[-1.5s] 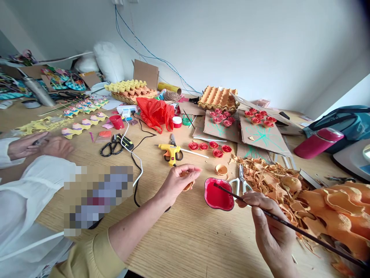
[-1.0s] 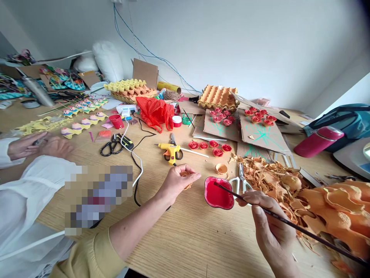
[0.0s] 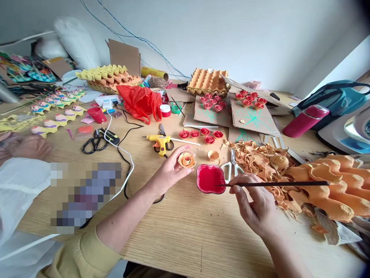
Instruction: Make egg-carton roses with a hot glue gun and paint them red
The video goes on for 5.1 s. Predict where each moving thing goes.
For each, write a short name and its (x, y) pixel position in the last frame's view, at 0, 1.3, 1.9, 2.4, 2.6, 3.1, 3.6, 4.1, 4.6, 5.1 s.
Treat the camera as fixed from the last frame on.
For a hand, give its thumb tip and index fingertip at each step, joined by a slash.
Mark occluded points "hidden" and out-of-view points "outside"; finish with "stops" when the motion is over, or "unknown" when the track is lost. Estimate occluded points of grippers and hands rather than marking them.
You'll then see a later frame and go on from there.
orange egg-carton rose: (186, 161) (196, 170) (199, 175) (199, 176) (198, 174) (195, 171) (192, 168) (194, 169) (198, 175) (199, 175)
long dark paintbrush: (269, 184) (280, 202) (254, 214) (247, 216) (245, 218) (249, 219) (261, 191) (280, 194) (270, 216) (256, 215)
left hand: (193, 169)/(191, 148) (200, 180)/(201, 162) (205, 187)/(207, 166) (200, 182)/(206, 166) (200, 180)/(204, 165) (199, 178)/(200, 164) (197, 176)/(197, 159) (195, 177)/(198, 160) (203, 184)/(203, 167) (205, 187)/(205, 169)
right hand: (234, 187)/(230, 188) (249, 192)/(240, 189) (232, 200)/(221, 197) (230, 200)/(218, 199) (229, 201)/(217, 200) (230, 202)/(218, 200) (230, 191)/(225, 192) (235, 191)/(229, 191) (236, 198)/(228, 194) (233, 198)/(221, 195)

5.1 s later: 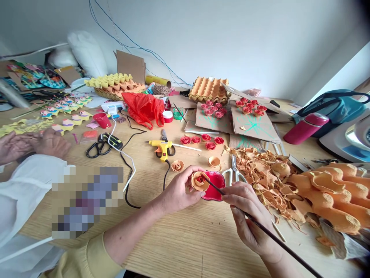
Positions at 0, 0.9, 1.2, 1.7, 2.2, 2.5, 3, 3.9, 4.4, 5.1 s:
long dark paintbrush: (257, 224) (255, 222) (261, 221) (279, 223) (286, 209) (263, 196) (284, 218) (262, 231) (251, 233) (247, 234)
left hand: (206, 194)/(206, 175) (198, 189)/(208, 174) (200, 189)/(211, 177) (202, 191)/(214, 181) (200, 188)/(211, 177) (199, 187)/(207, 173) (200, 189)/(206, 175) (201, 189)/(206, 176) stops
right hand: (234, 206)/(222, 203) (236, 207)/(224, 204) (233, 204)/(224, 201) (235, 204)/(228, 199) (241, 202)/(234, 200) (233, 198)/(228, 200) (245, 206)/(239, 203) (231, 214)/(224, 211) (228, 217)/(219, 213) (225, 215)/(216, 214)

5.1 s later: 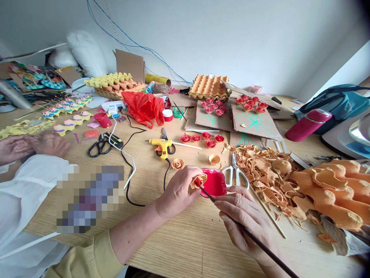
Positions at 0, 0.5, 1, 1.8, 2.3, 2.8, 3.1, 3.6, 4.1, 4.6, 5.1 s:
long dark paintbrush: (246, 230) (256, 229) (257, 201) (274, 224) (268, 225) (281, 227) (266, 227) (241, 225) (250, 226) (260, 223) (264, 202)
left hand: (199, 185)/(203, 175) (198, 181)/(202, 173) (197, 179)/(200, 169) (202, 187)/(207, 173) (202, 186)/(207, 172) (201, 186)/(206, 173) (203, 187)/(207, 172) (202, 186)/(206, 170) (201, 185)/(207, 171) (199, 184)/(202, 168) (198, 182)/(200, 167)
right hand: (224, 212)/(215, 211) (228, 209)/(220, 210) (228, 196)/(225, 201) (235, 202)/(225, 200) (236, 207)/(225, 203) (239, 206)/(229, 204) (236, 208)/(226, 204) (231, 209)/(219, 209) (232, 210)/(221, 209) (239, 209)/(231, 206) (229, 195)/(226, 198)

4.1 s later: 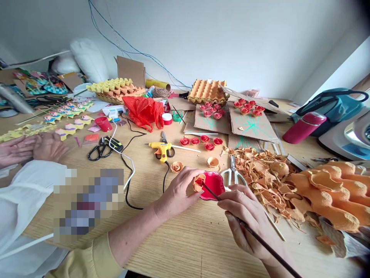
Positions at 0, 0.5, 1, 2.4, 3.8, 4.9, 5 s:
long dark paintbrush: (247, 228) (257, 224) (261, 203) (277, 233) (277, 211) (260, 188) (254, 190)
right hand: (230, 212)/(219, 211) (237, 211)/(228, 207) (227, 197)/(225, 200) (232, 205)/(224, 203) (239, 199)/(234, 200) (250, 183)/(240, 181) (244, 185)/(234, 183)

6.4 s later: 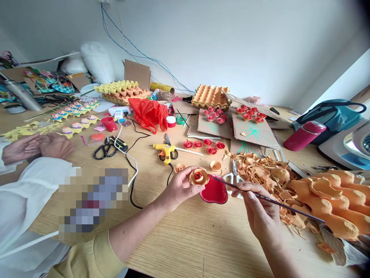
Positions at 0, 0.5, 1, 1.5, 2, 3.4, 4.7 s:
long dark paintbrush: (265, 198) (259, 196) (258, 195) (260, 188) (262, 188) (234, 234) (286, 221)
right hand: (248, 192)/(241, 187) (244, 191)/(238, 188) (242, 191)/(236, 187) (247, 183)/(238, 182) (246, 182)/(239, 183) (214, 210)/(210, 209) (245, 199)/(240, 195)

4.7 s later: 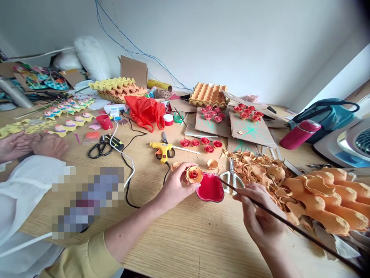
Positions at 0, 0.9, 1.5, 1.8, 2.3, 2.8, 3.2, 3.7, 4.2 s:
long dark paintbrush: (280, 219) (258, 226) (264, 225) (271, 223) (269, 220) (257, 221) (261, 223) (255, 221) (261, 220)
left hand: (200, 184)/(197, 168) (201, 189)/(202, 173) (201, 189)/(202, 172) (203, 188)/(202, 171) (202, 185)/(198, 169) (202, 186)/(198, 169) (201, 184)/(196, 168) (202, 183)/(195, 167) (205, 191)/(201, 171)
right hand: (241, 197)/(236, 193) (233, 206)/(221, 200) (237, 206)/(226, 201) (240, 203)/(229, 197) (240, 202)/(229, 197) (237, 205)/(227, 198) (238, 206)/(227, 201) (235, 207)/(224, 201) (238, 202)/(226, 196)

